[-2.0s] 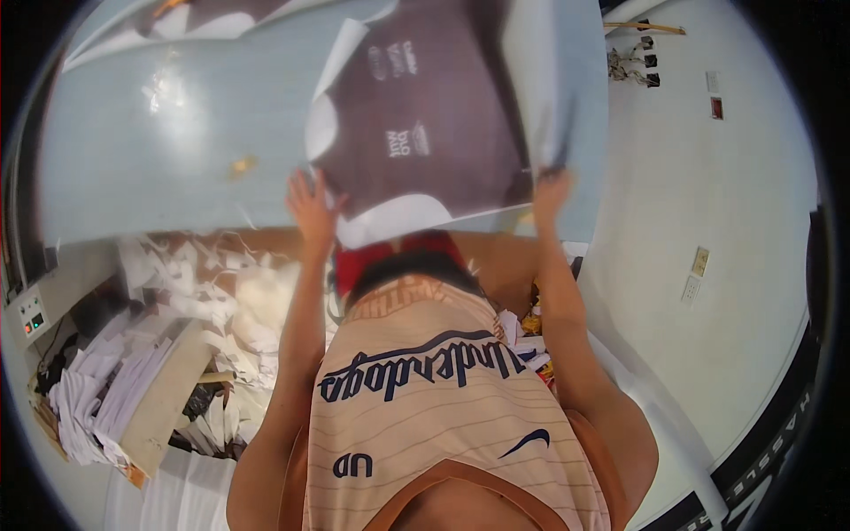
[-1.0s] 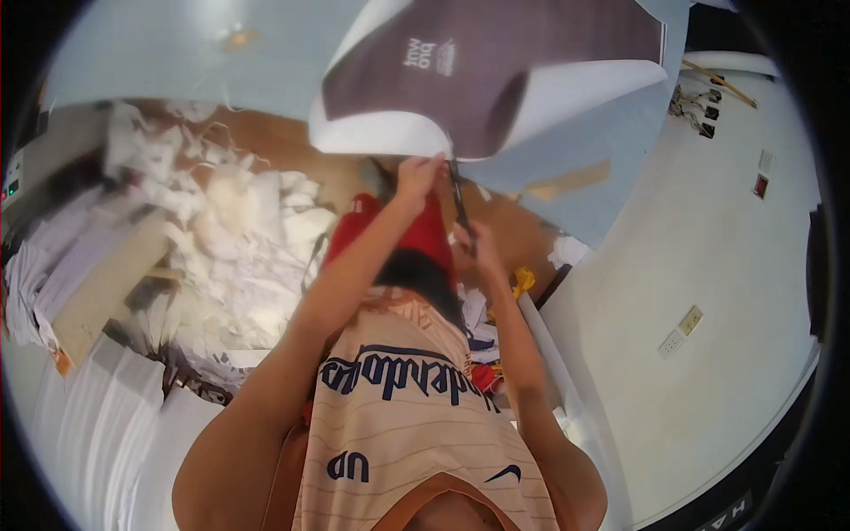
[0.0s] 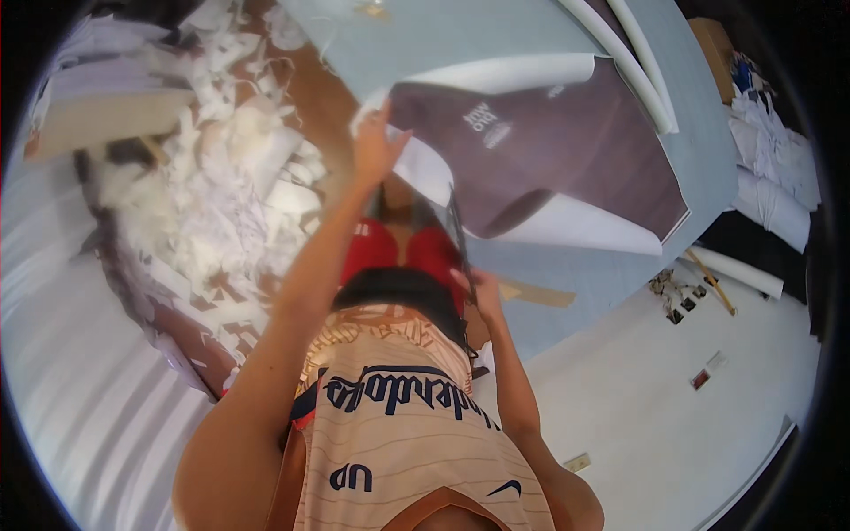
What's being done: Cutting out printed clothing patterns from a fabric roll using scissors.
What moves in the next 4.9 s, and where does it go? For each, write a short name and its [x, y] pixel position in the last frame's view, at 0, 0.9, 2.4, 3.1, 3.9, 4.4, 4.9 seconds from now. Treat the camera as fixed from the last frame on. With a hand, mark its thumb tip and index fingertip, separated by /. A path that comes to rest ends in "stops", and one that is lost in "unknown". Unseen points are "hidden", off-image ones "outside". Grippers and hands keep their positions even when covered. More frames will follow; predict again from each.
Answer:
large black scissors: [462, 250] [452, 221] [423, 154] [397, 154] [530, 182] [575, 278] [538, 330]
single brown shirt pattern piece: [545, 159] [504, 139] [501, 127] [501, 139] [591, 181] [616, 176] [607, 193]
left hand: [410, 136]/[387, 106] [420, 188]/[382, 137] [409, 191]/[372, 141] [376, 167]/[361, 154] [447, 140]/[475, 111] [442, 60]/[465, 35] [400, 117]/[410, 104]
right hand: [453, 272]/[466, 289] [448, 242]/[460, 254] [428, 178]/[450, 177] [398, 185]/[413, 190] [489, 182]/[490, 194] [537, 277]/[535, 292] [525, 325]/[516, 335]

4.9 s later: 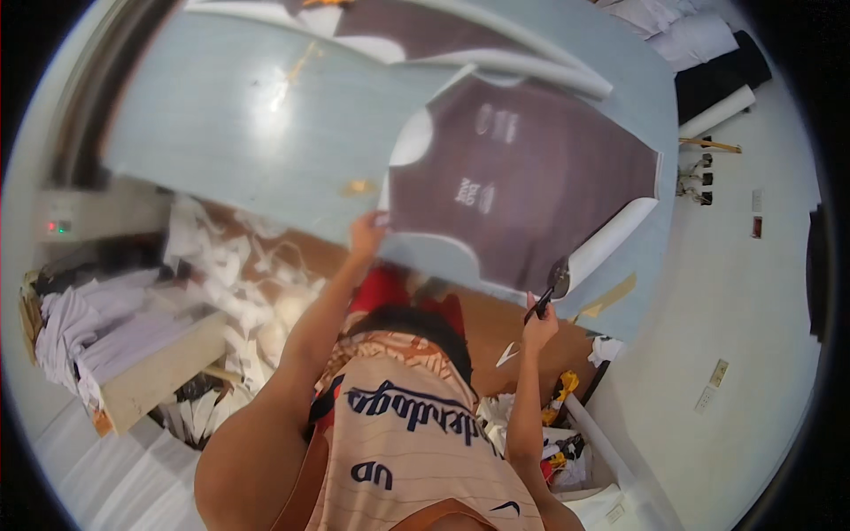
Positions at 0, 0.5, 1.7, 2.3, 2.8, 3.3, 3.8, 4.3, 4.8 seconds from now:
large black scissors: [549, 292] [435, 294] [434, 277] [440, 271] [441, 260] [438, 248] [451, 277] [512, 361] [602, 372]
single brown shirt pattern piece: [518, 179] [511, 202] [504, 226] [508, 225] [510, 223] [511, 216] [554, 209] [554, 209] [615, 232]
small tapered white paper strip: hidden hidden hidden hidden hidden [418, 244] [362, 218] [360, 207] hidden
left hand: [382, 224]/[382, 213] [409, 248]/[411, 239] [419, 259]/[423, 232] [420, 260]/[422, 233] [415, 258]/[419, 232] [411, 259]/[416, 234] [364, 238]/[363, 226] [458, 267]/[472, 228] [483, 255]/[486, 255]
right hand: [536, 295]/[537, 306] [431, 323]/[433, 333] [428, 300]/[431, 315] [424, 291]/[427, 301] [423, 281]/[426, 292] [417, 268]/[422, 280] [436, 298]/[446, 313] [496, 350]/[485, 366] [555, 342]/[550, 355]

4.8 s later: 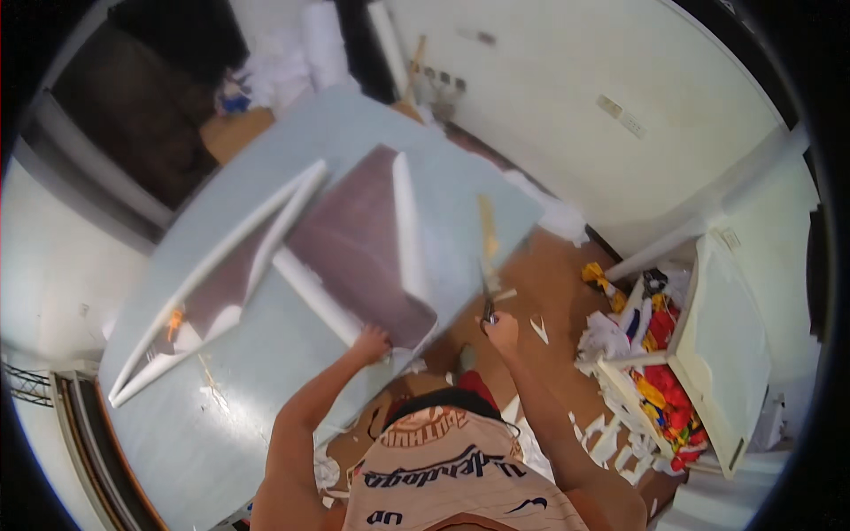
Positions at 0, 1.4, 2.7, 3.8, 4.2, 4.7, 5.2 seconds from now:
large black scissors: [487, 300] [513, 278] stops
single brown shirt pattern piece: [365, 252] [704, 435] [757, 370] [750, 365] [750, 370] [746, 368] [743, 360]
left hand: [378, 353]/[381, 349] [735, 405]/[739, 393] [758, 266]/[757, 256] [731, 286]/[735, 267] [718, 375]/[722, 356] stops
right hand: [474, 323]/[488, 329] [640, 416]/[641, 401] [758, 410]/[760, 403] [743, 375]/[747, 377] [743, 375]/[748, 375] [744, 376]/[750, 375] [736, 355]/[742, 347]

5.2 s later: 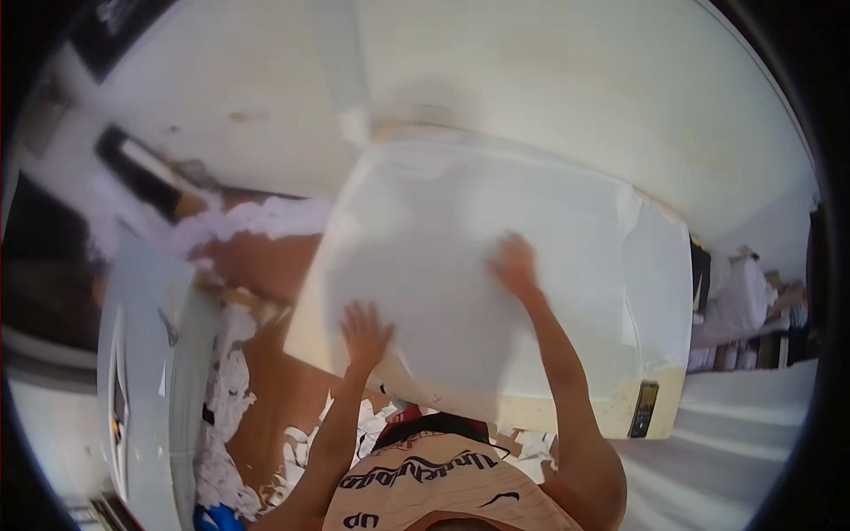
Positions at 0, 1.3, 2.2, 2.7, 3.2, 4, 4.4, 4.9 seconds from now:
large black scissors: [170, 329] [170, 329] [170, 329] [174, 319] [149, 370] [141, 376] [128, 387] [141, 412]
single brown shirt pattern piece: [478, 272] [504, 279] hidden hidden hidden hidden hidden hidden
curled sheet with two brown shirt patterns: [120, 392] [120, 392] [120, 392] [120, 392] [123, 423] [139, 427] [153, 441] [166, 451]
left hand: [392, 327]/[371, 302] [398, 324]/[378, 302] [211, 412]/[209, 413] [216, 488]/[220, 493] [129, 441]/[124, 446] [152, 457]/[155, 459] [181, 472]/[184, 474] [189, 479]/[193, 480]
right hand: [491, 261]/[503, 240] [601, 348]/[623, 348] [205, 331]/[207, 326] [179, 329]/[180, 320] [153, 375]/[155, 375] [145, 386]/[147, 384] [137, 400]/[138, 399] [144, 422]/[147, 419]

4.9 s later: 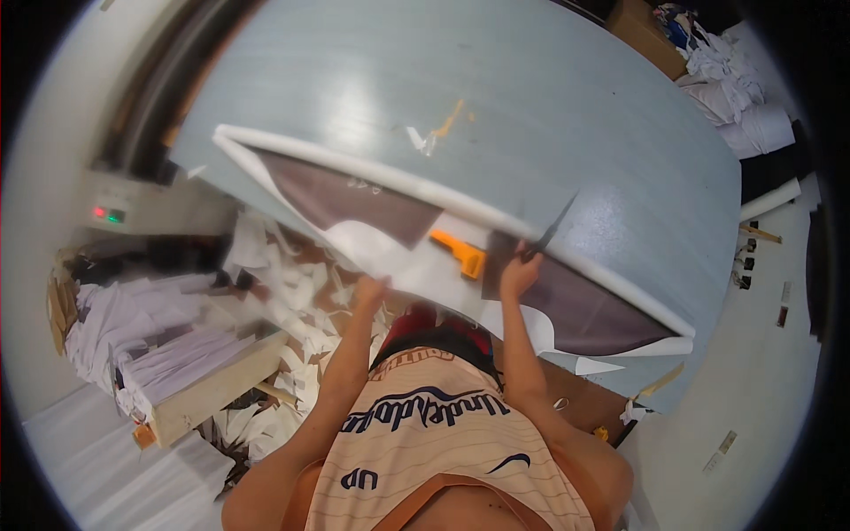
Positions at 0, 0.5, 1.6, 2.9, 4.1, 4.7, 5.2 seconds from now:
large black scissors: [547, 235] [533, 192] [522, 103] [499, 84] [440, 214] [511, 63] [467, 194]
curled sheet with two brown shirt patterns: [449, 259] [462, 240] [477, 190] [468, 177] hidden [460, 164] [465, 145]
orange infrared thermometer gun: [462, 254] [462, 254] [462, 254] [462, 254] [454, 245] [525, 86] [523, 75]
left hand: [387, 277]/[384, 281] [389, 281]/[386, 282] [390, 270]/[389, 274] [350, 164]/[346, 149] unknown
right hand: [524, 240]/[530, 252] [518, 212]/[530, 217] [532, 129]/[536, 119] [502, 103]/[514, 96] [449, 238]/[461, 230] [499, 89]/[514, 90] [447, 213]/[466, 216]

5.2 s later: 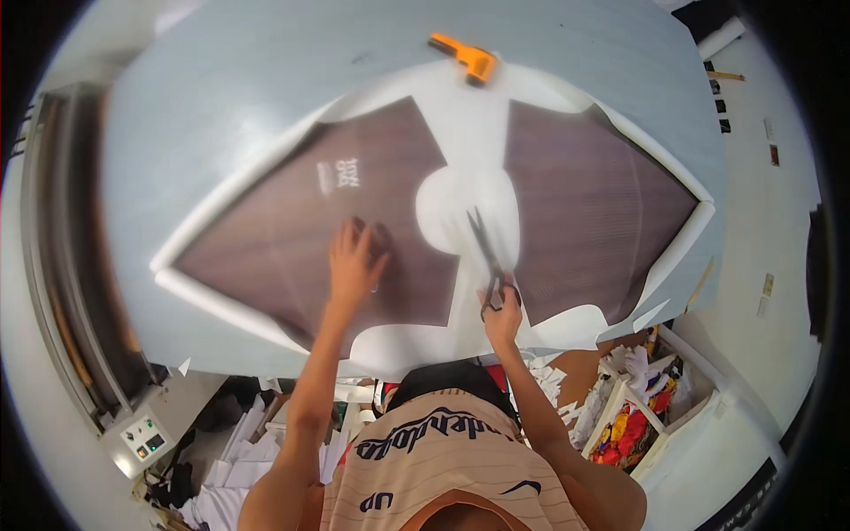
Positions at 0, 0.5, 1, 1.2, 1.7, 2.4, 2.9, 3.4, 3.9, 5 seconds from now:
large black scissors: [491, 263] [508, 276] [496, 412] [493, 413] [483, 375] [483, 364] [474, 353] [455, 341] [435, 332] [366, 335]
curled sheet with two brown shirt patterns: [465, 212] [472, 248] [460, 286] [467, 286] [480, 249] [484, 240] [467, 234] [468, 234] [469, 234] [444, 257]
left hand: [384, 256]/[370, 225] [382, 370]/[360, 352] [359, 389]/[338, 378] [379, 396]/[370, 385] [461, 361]/[458, 353] [465, 360]/[462, 356] [452, 361]/[450, 356] [452, 361]/[448, 357] [453, 365]/[433, 358] [445, 384]/[426, 382]
right hand: [481, 294]/[501, 286] [493, 311]/[512, 300] [497, 430]/[504, 433] [497, 432]/[500, 434] [486, 400]/[494, 402] [486, 382]/[494, 384] [489, 372]/[498, 371] [473, 358]/[486, 352] [449, 345]/[462, 336] [386, 337]/[385, 317]

